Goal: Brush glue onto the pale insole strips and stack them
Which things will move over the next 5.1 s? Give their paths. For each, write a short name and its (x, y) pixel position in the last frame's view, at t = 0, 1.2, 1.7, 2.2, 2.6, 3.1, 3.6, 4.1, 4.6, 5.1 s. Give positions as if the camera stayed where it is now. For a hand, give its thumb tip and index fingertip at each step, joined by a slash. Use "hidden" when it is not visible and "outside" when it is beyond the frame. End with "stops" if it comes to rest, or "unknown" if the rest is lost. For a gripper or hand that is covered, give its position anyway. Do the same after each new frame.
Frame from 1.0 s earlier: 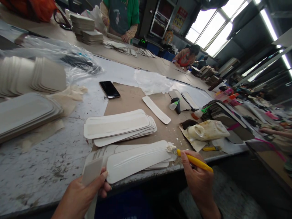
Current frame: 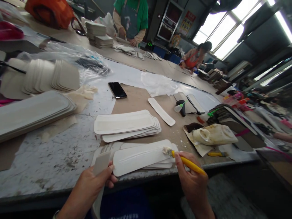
yellow-handled glue brush: (183, 161) (174, 165) (141, 173) (147, 176) (168, 163) (155, 176) (129, 151) (127, 153) (173, 153) (171, 152)
bundle of thin pale fabric strips: (99, 178) (96, 190) (115, 198) (119, 190) (92, 196) (100, 176) (96, 173) (99, 171) stops
thin translucent fabric strip: hidden hidden hidden (132, 183) (149, 190) (143, 200) (137, 169) (139, 169) (139, 160) (138, 159)
left hand: (117, 164)/(113, 165) (122, 180)/(118, 182) (135, 190)/(135, 197) (138, 177)/(134, 179) (114, 177)/(110, 182) (116, 162)/(112, 171) (111, 160)/(105, 176) (114, 158)/(105, 172) (112, 160)/(104, 176) (113, 163)/(104, 181)
right hand: (177, 157)/(175, 156) (164, 161)/(158, 163) (129, 175)/(135, 187) (135, 167)/(136, 171) (153, 157)/(157, 161) (141, 184)/(147, 184) (120, 160)/(127, 158) (118, 159)/(124, 157) (164, 152)/(164, 154) (165, 151)/(166, 152)

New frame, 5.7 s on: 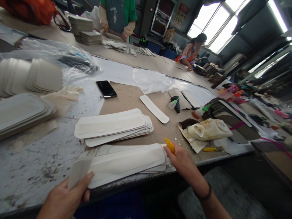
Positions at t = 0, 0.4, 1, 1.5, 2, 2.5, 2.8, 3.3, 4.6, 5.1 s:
yellow-handled glue brush: (176, 153) (176, 165) (167, 161) (157, 126) (158, 120) (153, 141) (141, 154) (147, 157) (161, 173) (139, 187)
bundle of thin pale fabric strips: (78, 184) (71, 197) (59, 188) (46, 150) (58, 134) (83, 170) (91, 173) (89, 182) hidden (87, 190)
pale rounded insole strip: (127, 164) (129, 169) (122, 160) (113, 125) (114, 122) (112, 124) stops
thin translucent fabric strip: (127, 164) (131, 167) (125, 159) (114, 126) (114, 122) (112, 124) stops
left hand: (94, 171)/(83, 199) (90, 175)/(87, 196) (81, 169)/(72, 190) (73, 131)/(70, 145) (75, 122)/(75, 136) (98, 161)/(97, 164) (103, 162)/(100, 178) (107, 169)/(101, 187) unknown
right hand: (165, 146)/(166, 150) (160, 154)/(169, 163) (158, 145)/(161, 153) (145, 116)/(152, 124) (147, 113)/(151, 121) (158, 130)/(149, 136) (146, 146)/(140, 150) (150, 149)/(144, 153) (159, 170)/(156, 167) (136, 183)/(131, 180)

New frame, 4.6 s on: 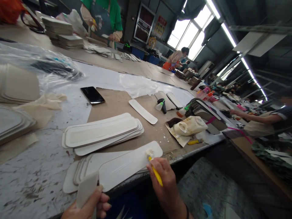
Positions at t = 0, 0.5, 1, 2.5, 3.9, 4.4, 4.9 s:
yellow-handled glue brush: (154, 168) (136, 182) (152, 163) (119, 182) (121, 162) (125, 160) (112, 158)
bundle of thin pale fabric strips: hidden (82, 200) (79, 203) (84, 216) (61, 207) outside (61, 207)
thin translucent fabric strip: hidden hidden hidden hidden (118, 181) (123, 180) (115, 187)
right hand: (152, 166)/(149, 164) (132, 180)/(128, 178) (150, 160)/(147, 162) (100, 181)/(107, 188) (102, 173)/(110, 178) (111, 167)/(119, 171) (100, 170)/(110, 166)

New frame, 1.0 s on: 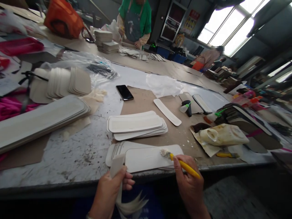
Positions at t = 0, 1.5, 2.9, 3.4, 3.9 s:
yellow-handled glue brush: (180, 163) (149, 170) (151, 153) (152, 153) (139, 149)
bundle of thin pale fabric strips: (117, 176) (124, 187) (111, 173) (92, 182) (106, 174)
thin translucent fabric strip: hidden hidden (148, 169) (150, 170) (141, 174)
left hand: (129, 164)/(129, 174) (140, 174)/(141, 178) (125, 156)/(120, 176) (105, 163)/(108, 161) (118, 161)/(119, 162)
right hand: (177, 160)/(174, 160) (136, 164)/(139, 172) (136, 159)/(141, 164) (141, 156)/(147, 161) (131, 156)/(137, 155)

